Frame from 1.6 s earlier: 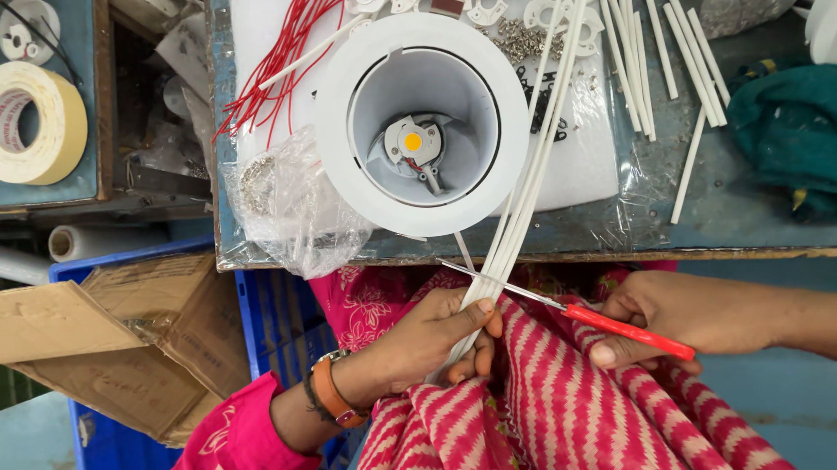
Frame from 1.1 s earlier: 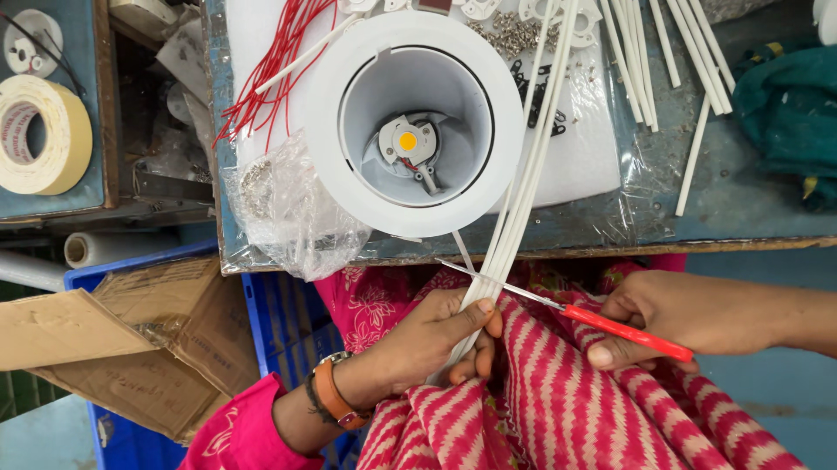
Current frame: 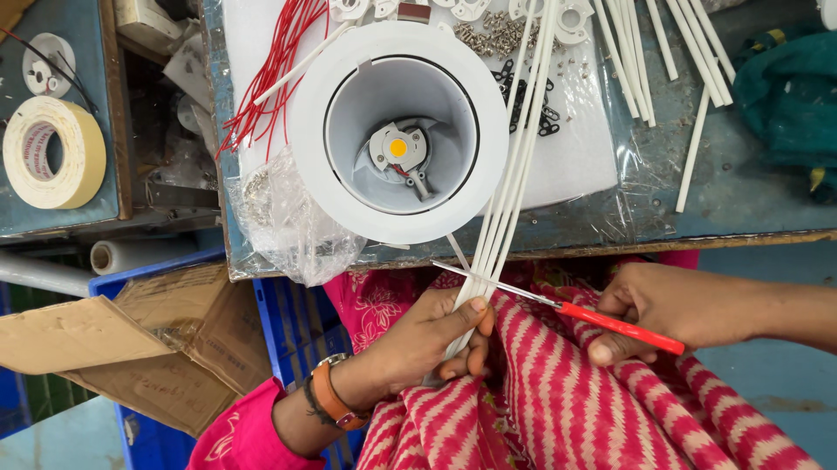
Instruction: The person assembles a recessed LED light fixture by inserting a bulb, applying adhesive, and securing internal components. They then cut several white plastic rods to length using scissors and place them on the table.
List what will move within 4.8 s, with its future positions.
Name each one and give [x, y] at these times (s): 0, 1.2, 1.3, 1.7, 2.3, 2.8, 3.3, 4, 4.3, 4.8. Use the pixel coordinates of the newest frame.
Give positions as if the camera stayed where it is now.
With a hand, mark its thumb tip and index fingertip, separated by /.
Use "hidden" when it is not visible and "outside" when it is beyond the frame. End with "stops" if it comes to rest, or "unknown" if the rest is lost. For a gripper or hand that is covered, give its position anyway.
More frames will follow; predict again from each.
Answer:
red-handled scissors: [562, 308] [565, 311] [564, 310] [745, 185] [797, 167] [798, 168] [805, 162] outside [710, 171] [623, 188]
bundle of long white rods: [517, 176] [516, 156] [521, 136] [567, 60] stops
bunch of short white rods: hidden [458, 329] [458, 329] [566, 210] [618, 44] [630, 48] [637, 36] stops
single short white rod: hidden hidden hidden hidden hidden [656, 37] [664, 32] [677, 27] [606, 107] [519, 204]
left hand: [481, 302]/[485, 335] [478, 304]/[481, 337] [481, 302]/[484, 336] [579, 155]/[599, 181] outside [597, 6]/outside [624, 9]/[621, 4] [662, 68]/[646, 67] [482, 258]/[473, 249] [518, 212]/[508, 204]
right hand: [587, 357]/[637, 362] [593, 364]/[634, 358] [590, 363]/[623, 362] [785, 255]/[688, 250] outside/[711, 238] outside/[708, 237] outside/[711, 224] [825, 168]/[777, 139] [684, 234]/[636, 199] [594, 246]/[567, 216]

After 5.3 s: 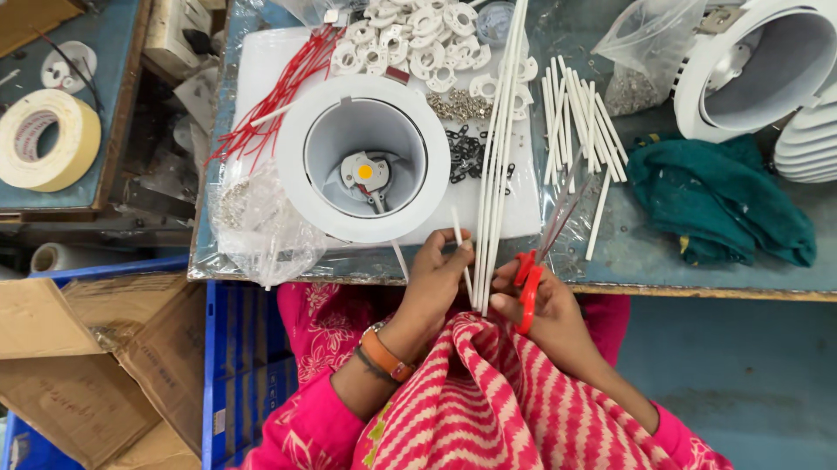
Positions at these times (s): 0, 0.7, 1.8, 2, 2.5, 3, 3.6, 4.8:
red-handled scissors: [539, 258] [524, 321] [594, 335] [585, 353] [588, 347] [612, 399] [607, 381] [588, 390]
bundle of long white rods: [498, 150] [530, 130] [466, 144] [475, 147] [467, 150] [471, 149] [452, 155] [473, 169]
left hand: [469, 245]/[472, 240] [498, 252]/[512, 243] [547, 256]/[557, 240] [549, 253]/[559, 239] [555, 263]/[566, 245] [552, 264]/[564, 243] [548, 254]/[566, 256] [556, 242]/[577, 249]
right hand: [500, 301]/[502, 275] [516, 324]/[520, 289] [534, 321]/[582, 276] [517, 338]/[579, 285] [542, 316]/[584, 283] [548, 349]/[570, 316] [530, 336]/[540, 321] [524, 350]/[541, 324]

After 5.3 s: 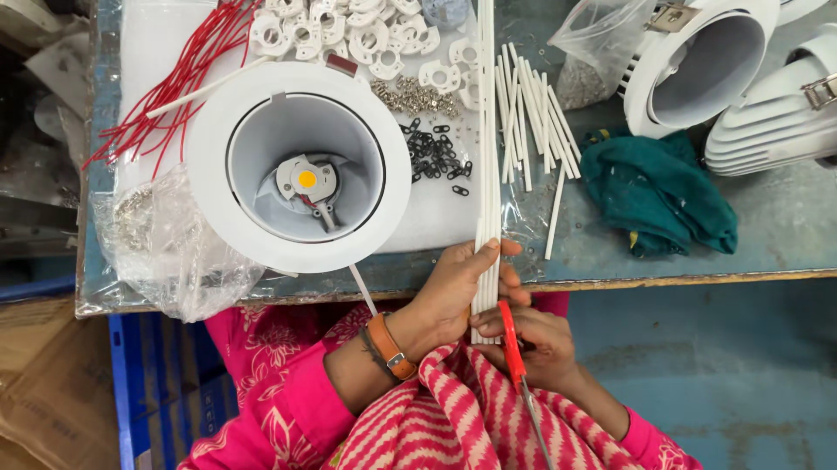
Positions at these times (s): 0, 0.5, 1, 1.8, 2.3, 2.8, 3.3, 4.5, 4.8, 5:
red-handled scissors: [522, 381] [624, 350] [578, 327] [453, 348] [436, 348] [426, 352] [419, 352] [425, 357] [429, 352] [431, 352]
bundle of long white rods: [488, 157] [488, 149] [452, 157] [427, 216] [408, 230] [391, 242] [386, 242] [396, 209] [402, 191] [404, 184]
left hand: [491, 240]/[515, 249] [493, 216]/[511, 230] [432, 257]/[445, 278] [377, 348]/[388, 375] [358, 350]/[367, 378] [349, 355]/[359, 382] [344, 357]/[350, 384] [339, 357]/[343, 391] [338, 356]/[340, 390] [344, 351]/[344, 387]
right hand: [475, 349]/[484, 327] [541, 334]/[564, 308] [615, 365]/[577, 362] [476, 387]/[506, 390] [448, 399]/[487, 394] [445, 409]/[482, 398] [435, 413]/[466, 404] [445, 413]/[471, 403] [448, 406]/[473, 400] [455, 401]/[483, 396]

